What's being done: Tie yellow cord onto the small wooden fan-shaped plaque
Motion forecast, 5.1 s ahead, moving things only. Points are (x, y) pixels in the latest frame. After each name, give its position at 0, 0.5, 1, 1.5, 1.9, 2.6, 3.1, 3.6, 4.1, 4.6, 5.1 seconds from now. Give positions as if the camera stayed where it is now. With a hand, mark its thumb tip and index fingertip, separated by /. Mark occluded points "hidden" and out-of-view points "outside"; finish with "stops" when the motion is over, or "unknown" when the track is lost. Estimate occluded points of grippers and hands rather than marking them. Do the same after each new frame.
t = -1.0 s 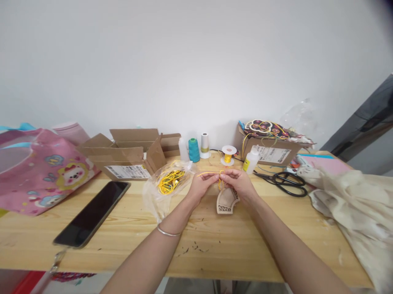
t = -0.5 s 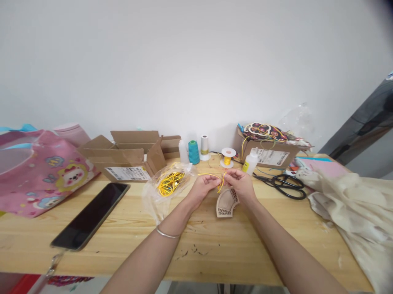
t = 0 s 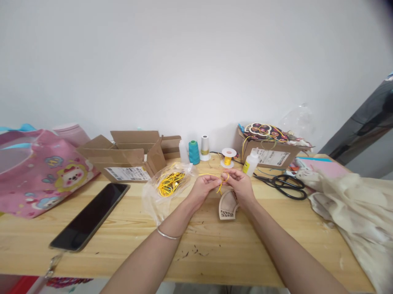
wooden fan-shaped plaque: (228, 205) (221, 204) (222, 202) (225, 203) (226, 207) (226, 206) (223, 205) (221, 206) stops
left hand: (221, 181)/(221, 180) (215, 176)/(216, 175) (216, 175)/(216, 175) (218, 178)/(219, 178) (220, 182)/(223, 181) (221, 182)/(221, 176) (229, 186)/(230, 181) (225, 182)/(225, 191) (223, 182)/(226, 187) (224, 183)/(225, 189) (224, 184)/(222, 192)
right hand: (224, 175)/(225, 172) (215, 184)/(214, 180) (220, 178)/(217, 178) (220, 179)/(222, 175) (221, 184)/(217, 176) (224, 181)/(221, 180) (228, 178)/(227, 179) (227, 178)/(224, 180) (228, 174)/(223, 179) (229, 173)/(228, 183) (229, 173)/(226, 182)

